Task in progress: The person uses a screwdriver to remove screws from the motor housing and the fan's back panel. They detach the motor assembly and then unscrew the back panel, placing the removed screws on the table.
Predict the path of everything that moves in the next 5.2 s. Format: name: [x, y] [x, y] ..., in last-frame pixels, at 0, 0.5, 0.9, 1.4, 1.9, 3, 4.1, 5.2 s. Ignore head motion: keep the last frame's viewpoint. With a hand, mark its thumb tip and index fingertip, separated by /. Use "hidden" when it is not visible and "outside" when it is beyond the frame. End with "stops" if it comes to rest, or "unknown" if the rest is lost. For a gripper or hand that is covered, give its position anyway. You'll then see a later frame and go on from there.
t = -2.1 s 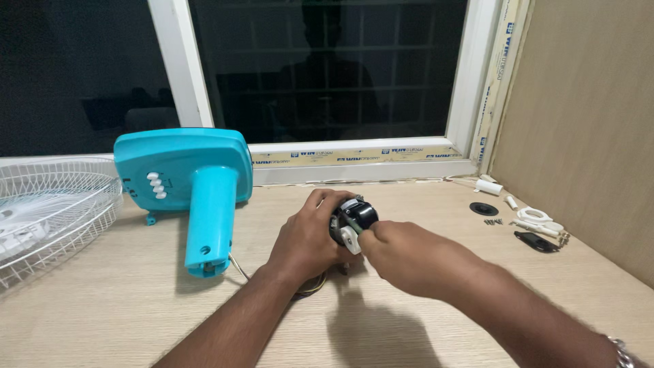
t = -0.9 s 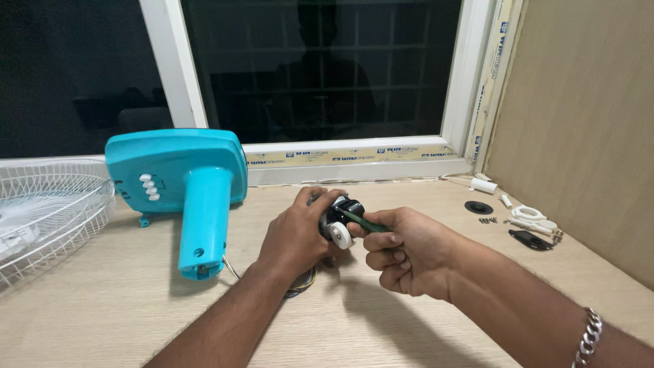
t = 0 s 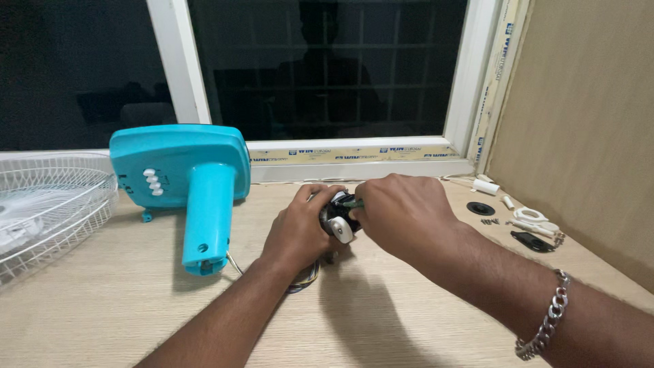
green screwdriver: [355, 204] [354, 197] [358, 206] [343, 206] [344, 212] [338, 211] hidden hidden
fan motor assembly: [339, 213] [337, 213] [331, 214] [328, 217] [332, 224] [331, 219] stops
left hand: [346, 244]/[340, 191] [348, 250]/[337, 190] [346, 254]/[337, 191] [347, 249]/[332, 195] [349, 259]/[340, 200] stops
right hand: [356, 216]/[376, 218] [354, 207]/[357, 198] [338, 210]/[350, 197] [339, 221]/[328, 195] [339, 223]/[333, 205] [357, 237]/[345, 227] [341, 240]/[332, 225] [350, 230]/[336, 216]

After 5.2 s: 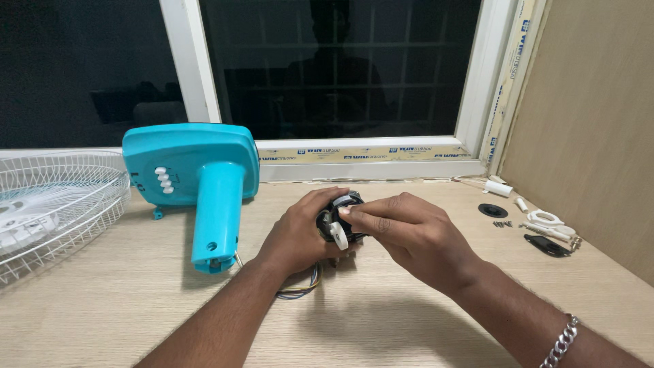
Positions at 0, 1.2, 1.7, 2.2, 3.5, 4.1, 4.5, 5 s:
green screwdriver: hidden hidden hidden [348, 220] [361, 232] [362, 230] stops

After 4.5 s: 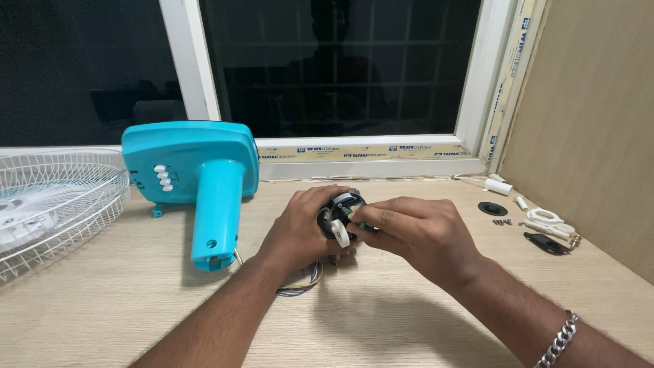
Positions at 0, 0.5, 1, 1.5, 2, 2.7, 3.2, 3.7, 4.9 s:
green screwdriver: [363, 225] [362, 222] [350, 207] hidden hidden hidden hidden hidden hidden
right hand: [360, 232]/[358, 217] [360, 231]/[359, 218] [362, 231]/[355, 214] [360, 230]/[349, 212] [364, 228]/[351, 213] [351, 224]/[342, 207] [351, 231]/[340, 212] [352, 241]/[342, 221] [343, 242]/[330, 227]

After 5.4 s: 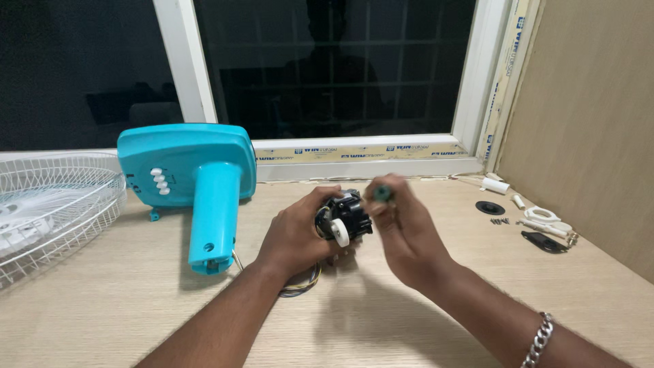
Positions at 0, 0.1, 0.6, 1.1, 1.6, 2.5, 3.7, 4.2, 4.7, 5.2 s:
green screwdriver: [382, 193] [392, 173] [357, 190] [359, 190] [355, 196] [367, 189] [427, 209] [482, 187] [486, 198] [482, 185]
fan motor assembly: [342, 218] [342, 218] [347, 221] [354, 223] [354, 226] [354, 229] [358, 234] [352, 229] [351, 227] [349, 225]
left hand: [357, 250]/[341, 197] [357, 252]/[337, 194] [355, 250]/[343, 188] [356, 253]/[346, 189] [357, 253]/[344, 207] [351, 258]/[353, 203] [380, 217]/[385, 211] [358, 217]/[360, 207] [354, 214]/[355, 202] [325, 200]/[324, 182]
right hand: [368, 202]/[365, 200] [385, 181]/[376, 186] [349, 221]/[360, 209] [354, 221]/[359, 214] [357, 224]/[364, 221] [365, 223]/[367, 211] [391, 206]/[415, 205] [461, 202]/[476, 207] [484, 217]/[495, 214] [468, 204]/[483, 205]

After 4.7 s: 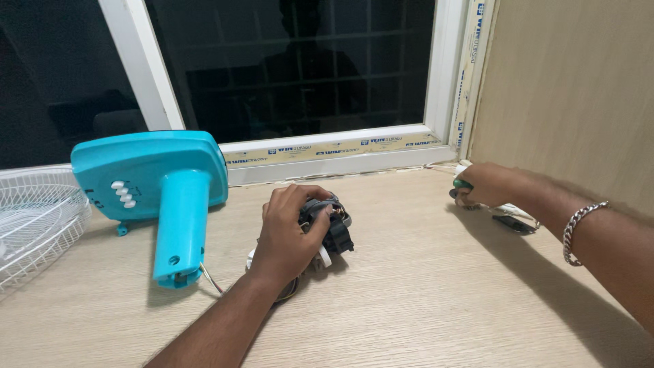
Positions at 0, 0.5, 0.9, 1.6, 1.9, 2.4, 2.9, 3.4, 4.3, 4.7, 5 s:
green screwdriver: [461, 184] [455, 172] [367, 192] [371, 215] [372, 214] [381, 214] [384, 196] [397, 181] [340, 221] [402, 175] [388, 160]
fan motor assembly: [326, 227] [324, 224] [323, 225] [328, 223] [332, 221] [344, 213] [356, 197] [378, 182] [378, 190] [366, 189] [357, 183]
teal fan base with black bottom panel: [157, 183] [157, 183] [157, 183] [157, 183] [157, 183] [157, 183] [159, 188] [161, 190] [171, 203] [152, 215] [166, 211]
left hand: [327, 213]/[327, 201] [297, 202]/[295, 183] [307, 257]/[294, 200] [289, 241]/[276, 231] [277, 212]/[285, 214] [284, 225]/[282, 201] [186, 202]/[168, 209] [243, 193]/[239, 196] [230, 197]/[208, 187] [130, 246]/[78, 215] [141, 249]/[95, 221]
right hand: [460, 203]/[470, 199] [443, 192]/[458, 191] [341, 233]/[362, 212] [340, 230]/[359, 234] [343, 230]/[361, 232] [356, 225]/[383, 236] [362, 205]/[381, 215] [381, 189]/[391, 193] [321, 262]/[347, 236] [365, 181]/[397, 176] [360, 177]/[378, 168]

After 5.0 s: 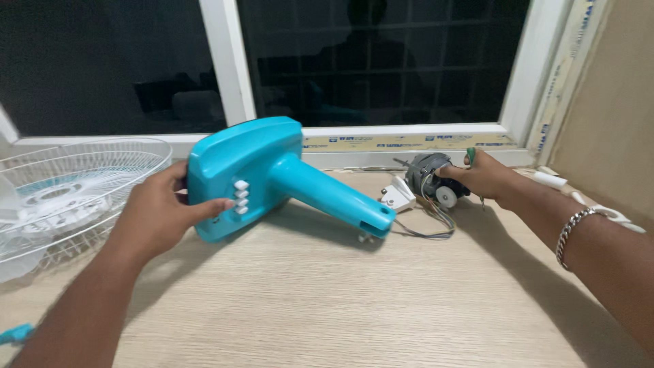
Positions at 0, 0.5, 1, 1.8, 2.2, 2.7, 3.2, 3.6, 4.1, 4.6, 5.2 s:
green screwdriver: [471, 159] [437, 146] [418, 189] [530, 128] [547, 128] [496, 121] [494, 121] [475, 116] [495, 96] [451, 109] [421, 164]
fan motor assembly: [433, 179] [413, 169] [381, 173] [386, 176] [378, 164] [336, 171] [323, 182] [330, 185] [326, 173] stops
teal fan base with black bottom panel: [255, 178] [350, 187] [316, 196] [486, 218] [486, 215] [439, 204] [434, 197] [422, 200] [430, 195] [430, 190] [425, 194]
left hand: [236, 207]/[199, 177] [309, 209]/[314, 177] [313, 168]/[311, 136] [371, 183]/[389, 162] [394, 170]/[376, 127] [352, 192]/[342, 154] [339, 191]/[305, 157] [349, 192]/[312, 164] [358, 133]/[343, 124] [386, 162]/[367, 133] [380, 161]/[364, 143]
right hand: [437, 173]/[456, 166] [422, 165]/[432, 155] [425, 245]/[423, 195] [530, 100]/[522, 137] [518, 183]/[536, 152] [468, 161]/[477, 139] [465, 160]/[481, 146] [455, 151]/[459, 137] [469, 112]/[466, 105] [444, 112]/[420, 106] [406, 169]/[423, 161]

